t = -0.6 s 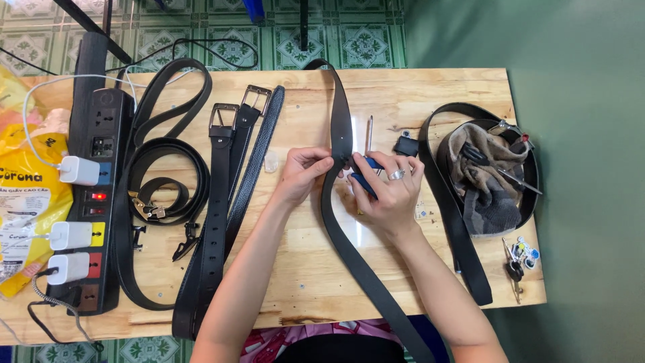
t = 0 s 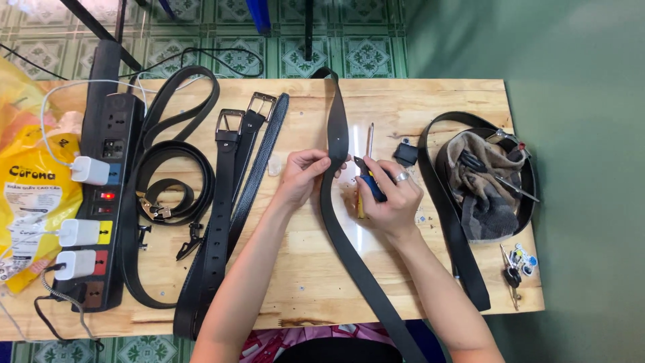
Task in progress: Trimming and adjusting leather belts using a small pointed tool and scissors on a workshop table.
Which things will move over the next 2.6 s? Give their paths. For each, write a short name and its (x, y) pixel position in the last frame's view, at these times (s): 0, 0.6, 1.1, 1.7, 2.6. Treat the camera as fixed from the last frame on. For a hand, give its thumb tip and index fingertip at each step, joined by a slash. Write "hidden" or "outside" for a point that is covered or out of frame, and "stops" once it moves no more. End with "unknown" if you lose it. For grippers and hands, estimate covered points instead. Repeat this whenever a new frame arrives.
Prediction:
blue-handled cutting pliers: (369, 180) (366, 181) (352, 188) stops
right hand: (358, 175)/(364, 158) (355, 177)/(366, 155) (364, 180)/(337, 175) (367, 177)/(338, 186) (362, 177)/(345, 185)

